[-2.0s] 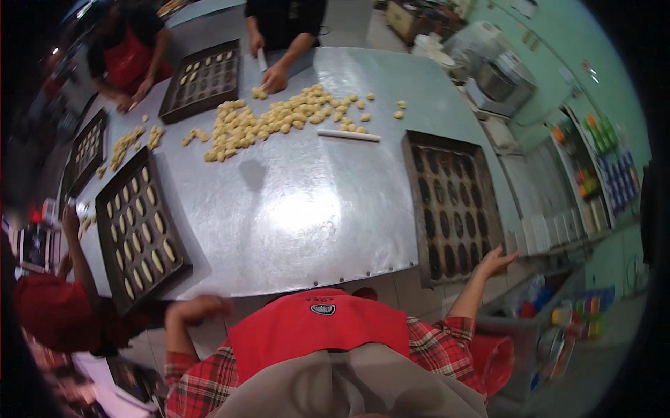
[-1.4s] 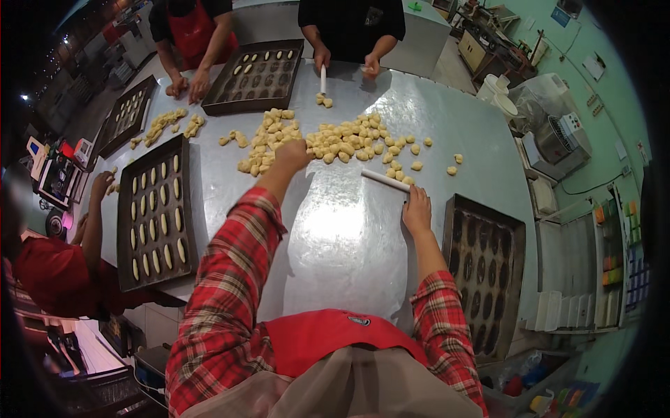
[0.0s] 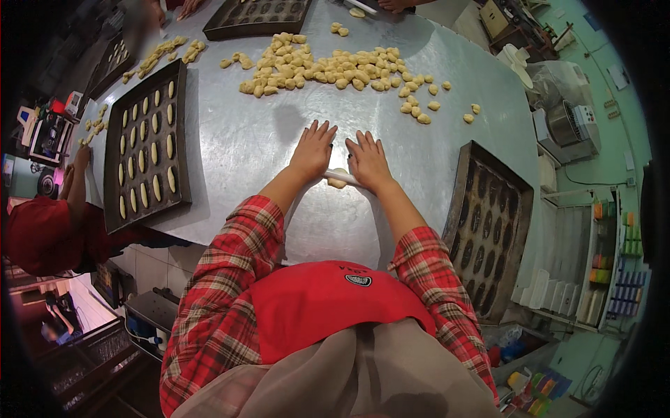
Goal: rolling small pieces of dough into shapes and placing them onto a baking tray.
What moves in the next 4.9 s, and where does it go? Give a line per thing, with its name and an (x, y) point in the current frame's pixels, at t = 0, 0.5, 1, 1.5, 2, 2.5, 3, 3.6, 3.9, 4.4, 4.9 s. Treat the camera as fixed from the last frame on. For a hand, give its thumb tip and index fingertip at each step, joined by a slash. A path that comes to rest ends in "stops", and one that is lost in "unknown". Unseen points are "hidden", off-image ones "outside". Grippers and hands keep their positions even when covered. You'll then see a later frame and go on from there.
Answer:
white rolling pin: (339, 177) (327, 200) (338, 227) (398, 183) stops
small pale dough piece: (337, 181) (334, 186) (334, 185) (338, 187) (329, 200) (321, 232) (316, 201) (325, 202) (332, 196) (456, 271) (440, 287)
left hand: (330, 146)/(333, 126) (318, 192)/(320, 170) (317, 198)/(315, 168) (332, 185)/(338, 166) (315, 217)/(323, 195) (267, 214)/(256, 192) (269, 212)/(264, 192) (270, 212)/(265, 194) (270, 210)/(267, 193) (256, 211)/(258, 194) (257, 210)/(261, 194)
right hand: (352, 157)/(349, 142) (342, 202)/(347, 177) (372, 211)/(367, 194) (347, 185)/(349, 165) (337, 220)/(336, 198) (290, 253)/(286, 220) (289, 198)/(294, 168) (316, 167)/(317, 155) (327, 200)/(329, 194) (453, 265)/(457, 258) (450, 283)/(450, 276)

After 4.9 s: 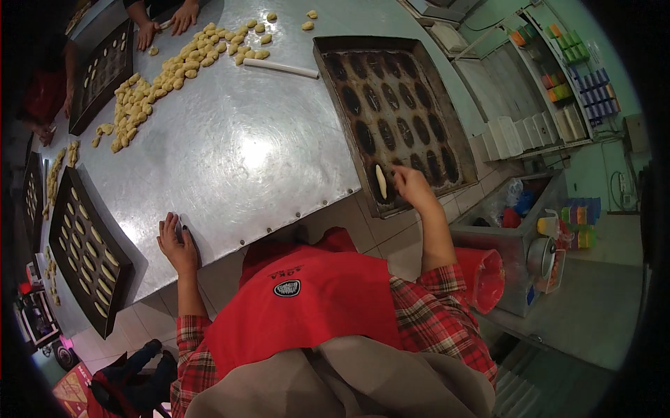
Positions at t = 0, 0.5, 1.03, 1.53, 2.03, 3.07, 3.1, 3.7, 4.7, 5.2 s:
white rolling pin: (281, 68) (281, 68) (280, 75) (278, 65) (215, 159) (230, 197) (232, 201) (251, 137) stops
small pale dough piece: hidden hidden (139, 125) (200, 150) (218, 165) (223, 174) (223, 174) (225, 176) (236, 220) (220, 215)
left hand: (183, 232)/(176, 216) (192, 231)/(181, 215) (150, 130)/(142, 120) (206, 161)/(205, 143) (199, 145)/(178, 126) (231, 218)/(214, 193) (234, 225)/(216, 199) (221, 182)/(217, 159) (188, 230)/(167, 220) (182, 231)/(161, 221)
right hand: (395, 175)/(392, 168) (284, 101)/(278, 90) (296, 84)/(293, 71) (298, 80)/(295, 66) (240, 153)/(228, 149) (255, 199)/(242, 180) (258, 202)/(244, 186) (235, 171)/(224, 157) (228, 255)/(208, 227) (211, 242)/(192, 216)

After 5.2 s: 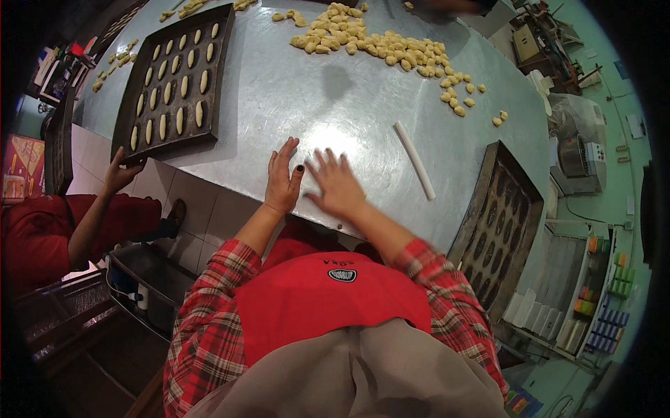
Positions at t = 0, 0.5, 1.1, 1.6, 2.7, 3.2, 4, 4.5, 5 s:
white rolling pin: (415, 161) (415, 161) (415, 161) (415, 161) (415, 161) (410, 156) (383, 136) (382, 143) (376, 178)
small pale dough piece: (337, 186) (350, 183) (354, 170) (491, 256) (466, 280) stops
small pale dough piece: hidden hidden hidden hidden hidden (328, 40) (370, 148) (370, 151) (368, 157)
left hand: (303, 167)/(290, 139) (307, 165)/(297, 139) (302, 162)/(296, 138) (293, 162)/(293, 139) (330, 124)/(337, 104) (334, 52)/(335, 47) (373, 117)/(379, 93) (364, 142)/(370, 120) (340, 204)/(348, 171)
right hand: (305, 195)/(309, 160) (322, 183)/(329, 152) (346, 170)/(347, 167) (488, 254)/(490, 242) (459, 222)/(468, 210) (410, 181)/(418, 167) (394, 159)/(388, 148) (379, 154)/(388, 132) (368, 206)/(370, 184)

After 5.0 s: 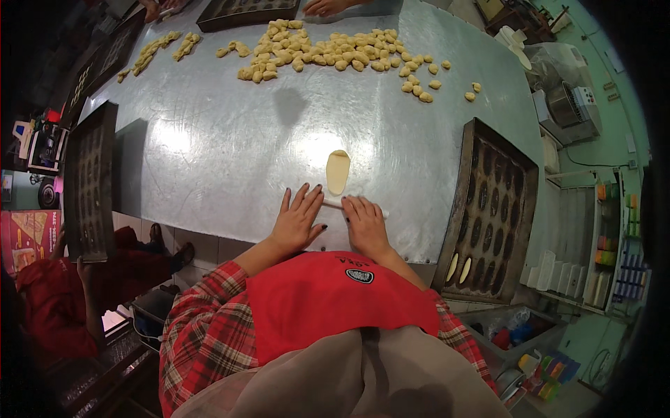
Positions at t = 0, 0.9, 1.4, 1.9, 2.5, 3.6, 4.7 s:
white rolling pin: (337, 204) (429, 126) stops
small pale dough piece: (337, 172) (337, 176) (336, 192) (333, 180) (333, 203) (351, 167) (476, 269)
left hand: (321, 225)/(320, 192) (327, 173)/(334, 151) (279, 203)/(261, 179) (277, 202)/(263, 179) (276, 202)/(266, 182) (272, 200)/(272, 183) (266, 201)/(271, 183)
right hand: (349, 221)/(345, 200) (347, 173)/(344, 153) (322, 168)/(324, 144) (302, 154)/(313, 126) (309, 210)/(310, 178) (348, 164)/(346, 158) (479, 267)/(485, 260)

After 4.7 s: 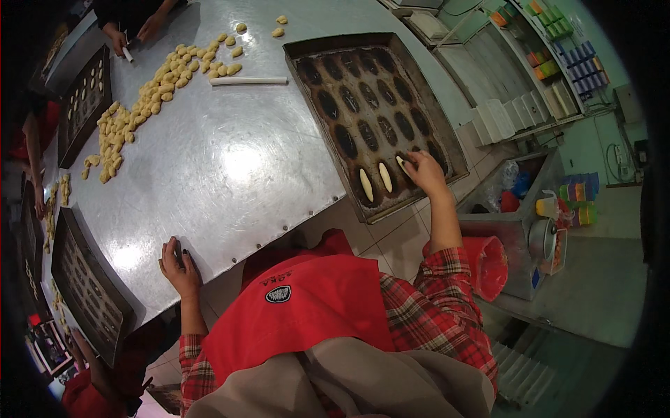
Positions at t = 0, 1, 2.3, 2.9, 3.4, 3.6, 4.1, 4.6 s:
white rolling pin: (249, 80) (249, 80) (222, 92) (194, 161) (205, 188) (210, 207) (232, 139) (229, 135)
small pale dough piece: hidden hidden (203, 189) (207, 172) (203, 178) (205, 183) (205, 177) (205, 187)
left hand: (182, 255)/(174, 239) (186, 257)/(176, 239) (213, 198)/(213, 171) (180, 148)/(170, 130) (207, 202)/(188, 182) (222, 235)/(199, 211) (202, 176)/(181, 155) (194, 187)/(185, 168)
right hand: (408, 163)/(410, 152) (389, 181)/(392, 170) (249, 101)/(239, 87) (203, 145)/(197, 137) (221, 204)/(208, 179) (237, 217)/(217, 204) (230, 149)/(222, 141) (208, 180)/(198, 162)

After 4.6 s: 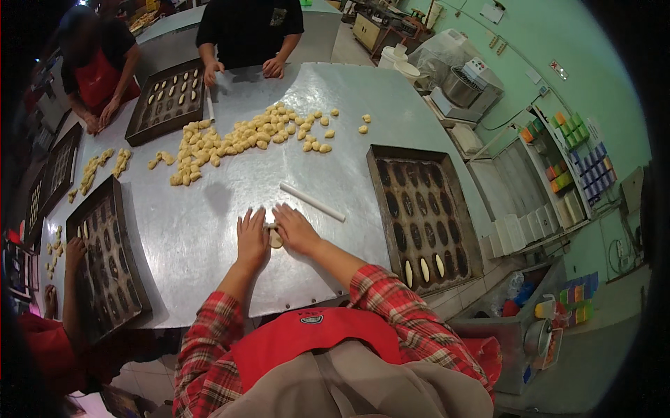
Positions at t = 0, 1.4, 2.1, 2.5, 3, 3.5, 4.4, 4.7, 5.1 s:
small pale dough piece: (274, 235) (264, 256) (276, 246) (286, 236) (460, 248) (448, 261) stops
left hand: (266, 231)/(264, 212) (222, 276)/(210, 263) (223, 274)/(213, 263) (219, 276)/(212, 265) (213, 278)/(207, 263) (211, 281)/(205, 263) (257, 172)/(256, 162) (267, 141)/(261, 133) (263, 131)/(263, 127)
right hand: (278, 231)/(274, 212) (241, 271)/(232, 243) (250, 218)/(248, 203) (287, 235)/(283, 235) (456, 246)/(459, 242) (446, 260)/(451, 255) (328, 218)/(331, 199) (316, 215)/(317, 196) (316, 214)/(316, 196)

